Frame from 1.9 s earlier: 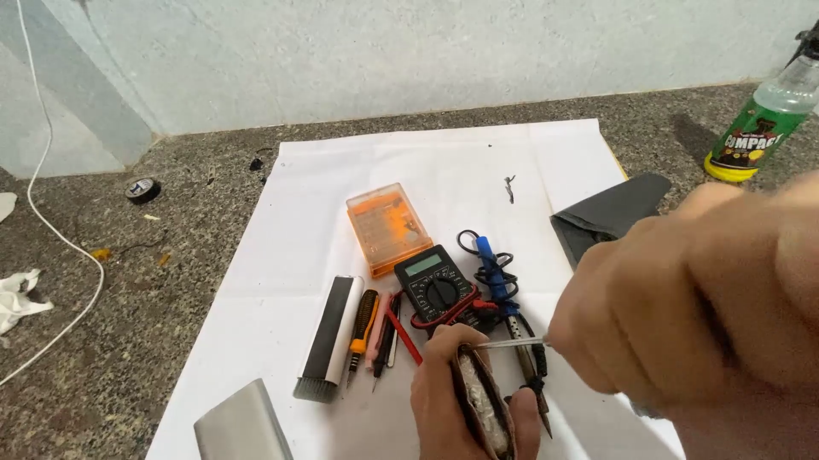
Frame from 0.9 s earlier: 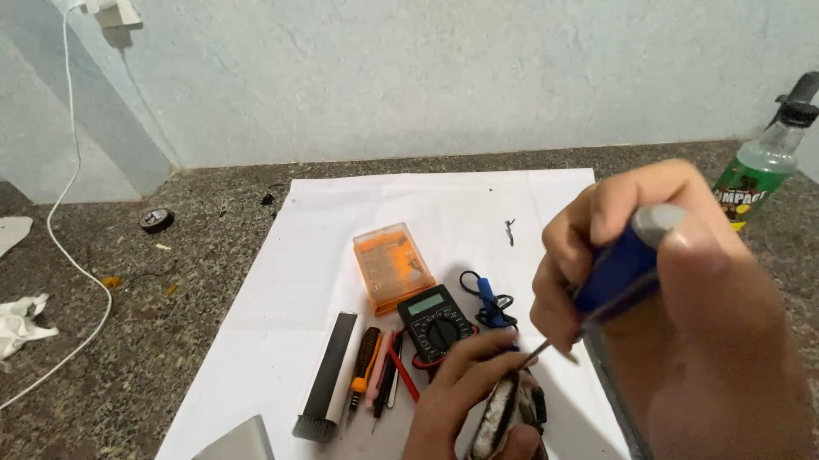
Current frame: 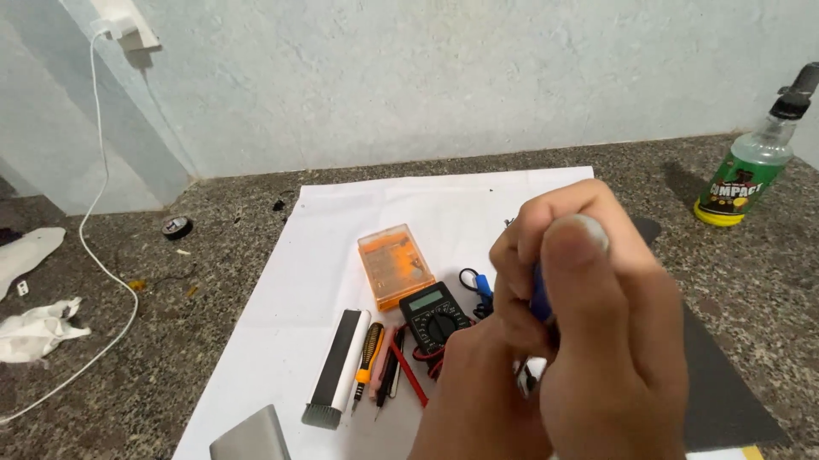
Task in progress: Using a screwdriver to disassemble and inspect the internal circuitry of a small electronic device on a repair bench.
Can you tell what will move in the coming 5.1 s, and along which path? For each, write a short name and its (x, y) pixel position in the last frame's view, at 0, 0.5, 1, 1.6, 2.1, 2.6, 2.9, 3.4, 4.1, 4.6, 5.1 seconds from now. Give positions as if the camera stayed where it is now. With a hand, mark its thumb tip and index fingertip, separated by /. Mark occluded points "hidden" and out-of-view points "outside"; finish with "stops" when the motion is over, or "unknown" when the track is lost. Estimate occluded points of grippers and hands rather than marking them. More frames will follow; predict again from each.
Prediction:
blue and grey handled screwdriver: (540, 298) (562, 277) (572, 269) (571, 259) (561, 279) (574, 276) (580, 276) (581, 274) (591, 267) (582, 279) (577, 270)
left hand: (553, 351)/(536, 371) (524, 355)/(560, 364) (540, 342)/(551, 357) (517, 340)/(559, 372) (537, 337)/(564, 363) (548, 338)/(573, 358) (548, 340)/(574, 361) (554, 341)/(579, 353) (546, 340)/(564, 366) (516, 303)/(545, 349) (529, 311)/(546, 384)
right hand: (571, 214)/(528, 263) (589, 201)/(549, 251) (595, 199)/(562, 239) (629, 158)/(561, 224) (592, 203)/(561, 205) (612, 176)/(546, 246) (614, 197)/(572, 226) (626, 193)/(581, 249) (645, 185)/(553, 220) (635, 195)/(577, 254) (626, 182)/(535, 207)

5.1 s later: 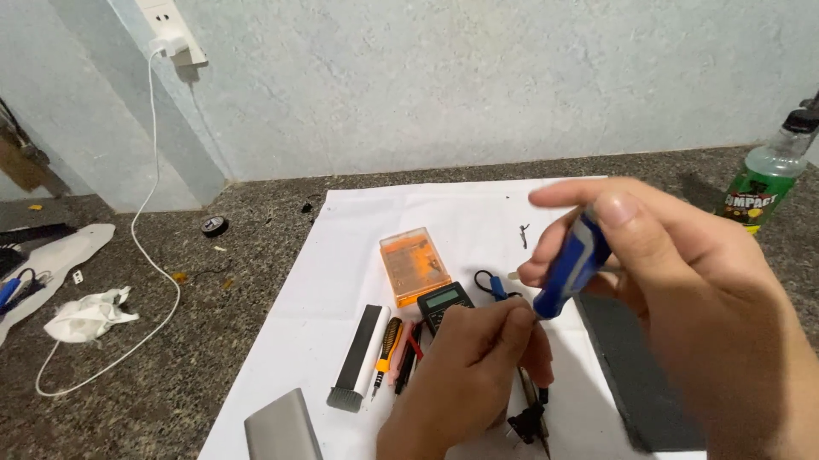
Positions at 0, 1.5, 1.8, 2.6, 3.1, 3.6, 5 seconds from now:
blue and grey handled screwdriver: (569, 268) (559, 292) (554, 269) (566, 294) (570, 300) (577, 307) (557, 299)
left hand: (530, 305)/(545, 370) (519, 298)/(547, 350) (519, 301)/(547, 351) (513, 300)/(527, 342) (515, 302)/(535, 344) (517, 302)/(536, 346) (518, 305)/(532, 350)
right hand: (609, 194)/(535, 214) (579, 212)/(555, 286) (594, 210)/(544, 220) (596, 209)/(564, 255) (598, 208)/(579, 252) (602, 217)/(622, 270) (568, 230)/(556, 228)

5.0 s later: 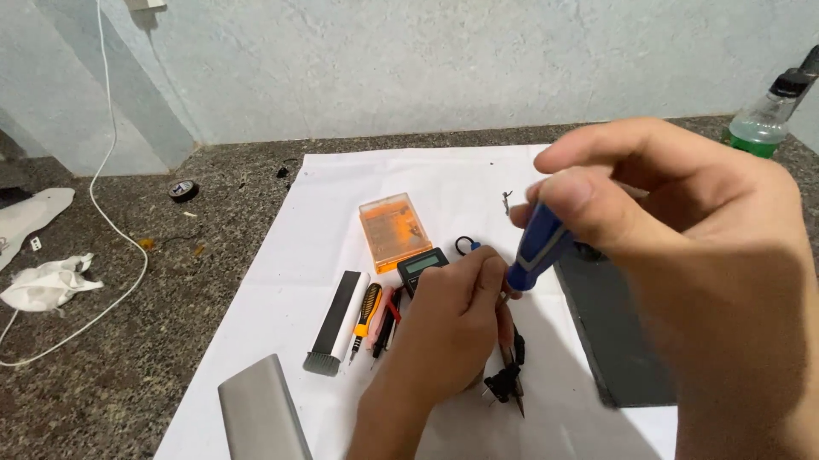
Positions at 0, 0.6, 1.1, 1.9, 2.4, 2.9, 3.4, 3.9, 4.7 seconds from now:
blue and grey handled screwdriver: (537, 249) (545, 238) (532, 242) (539, 231) (538, 252) (568, 226) (519, 241) (563, 230) (511, 234)
open-ended metal power bank: hidden hidden hidden hidden hidden (478, 378) (446, 338) (459, 353) (460, 351)
left hand: (498, 262)/(510, 308) (495, 262)/(513, 305) (495, 263)/(509, 305) (498, 265)/(511, 311) (499, 266)/(508, 314) (480, 264)/(501, 304) (468, 339)/(437, 290) (487, 364)/(493, 355) (496, 364)/(489, 357)
right hand: (552, 174)/(540, 173) (562, 156)/(536, 152) (549, 160)/(511, 210) (569, 150)/(525, 146) (563, 148)/(514, 203) (608, 153)/(568, 188) (543, 163)/(529, 228) (584, 130)/(578, 161) (536, 159)/(479, 200)

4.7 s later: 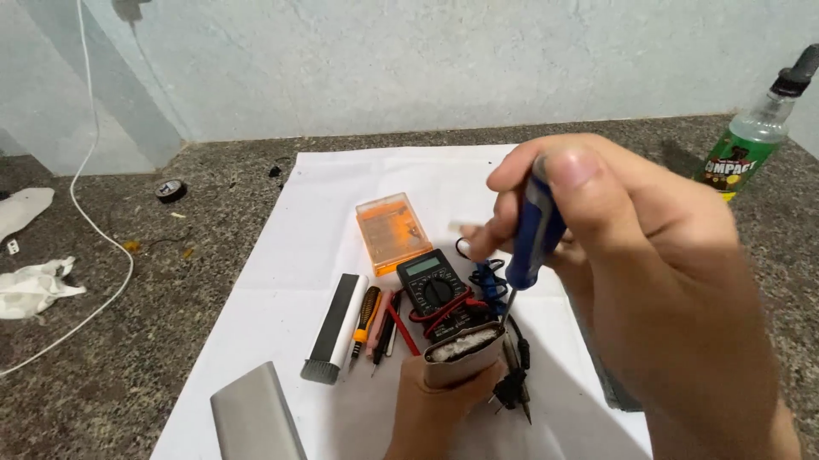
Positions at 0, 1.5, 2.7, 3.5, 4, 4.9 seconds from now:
blue and grey handled screwdriver: (532, 236) (608, 221) (658, 207) (629, 212) (630, 213) (562, 187)
open-ended metal power bank: (463, 355) (479, 371) (470, 380) (475, 366) (476, 367) (454, 346)
left hand: (501, 369)/(493, 361) (499, 359)/(494, 364) (484, 363)/(484, 339) (480, 364)/(479, 335) (479, 365)/(482, 336) (485, 350)/(455, 380)
right hand: (563, 155)/(496, 200) (623, 158)/(599, 218) (667, 123)/(624, 172) (650, 168)/(618, 213) (629, 181)/(603, 217) (599, 96)/(564, 183)

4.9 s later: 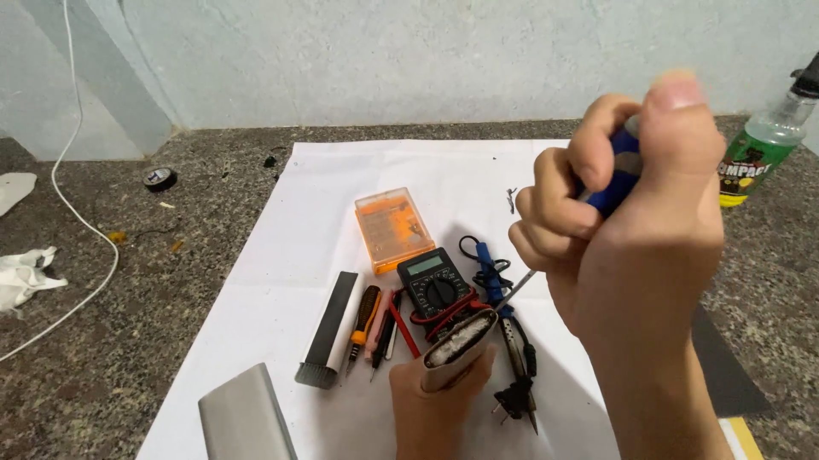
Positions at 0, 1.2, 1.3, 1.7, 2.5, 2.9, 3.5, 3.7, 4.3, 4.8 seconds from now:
blue and grey handled screwdriver: (608, 189) (533, 179) (531, 183) (546, 189) (568, 167) (529, 194) (541, 205) (553, 214) (554, 184) (567, 175)
left hand: (490, 355)/(459, 386) (485, 356)/(462, 377) (486, 354)/(450, 381) (488, 353)/(464, 381) (486, 355)/(466, 379) (487, 356)/(466, 379) (490, 356)/(468, 381) (487, 355)/(474, 369) (492, 351)/(477, 363) (492, 356)/(472, 381)
right hand: (664, 82)/(608, 184) (568, 67)/(524, 168) (574, 71)/(522, 171) (586, 74)/(534, 184) (602, 57)/(553, 151) (571, 83)/(492, 152) (541, 94)/(503, 140) (566, 116)/(535, 136) (594, 84)/(541, 148) (603, 84)/(558, 169)

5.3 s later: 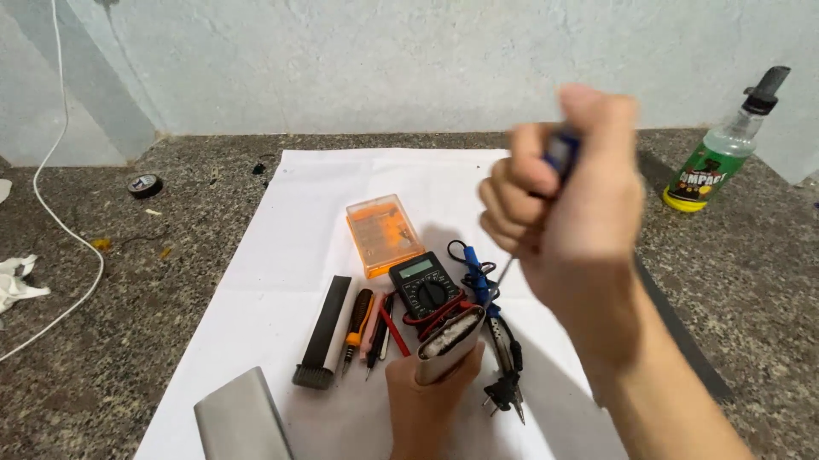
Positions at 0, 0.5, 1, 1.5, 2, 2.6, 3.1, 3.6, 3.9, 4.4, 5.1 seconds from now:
blue and grey handled screwdriver: (558, 164) (610, 162) (596, 165) (597, 160) (585, 168) (592, 176) (527, 196) (523, 190) (523, 176) (517, 205) (552, 196)
left hand: (478, 351)/(446, 378) (481, 346)/(469, 352) (481, 348)/(472, 357) (480, 350)/(456, 373) (480, 349)/(450, 376) (481, 350)/(464, 368) (483, 349)/(477, 361) (478, 354)/(445, 378) (482, 352)/(457, 376) stops
right hand: (570, 90)/(565, 184) (630, 94)/(610, 183) (613, 100)/(595, 184) (615, 92)/(596, 180) (599, 104)/(584, 186) (612, 105)/(589, 188) (543, 89)/(523, 151) (546, 91)/(511, 168) (533, 89)/(526, 190) (529, 94)/(504, 148) (566, 118)/(545, 165)

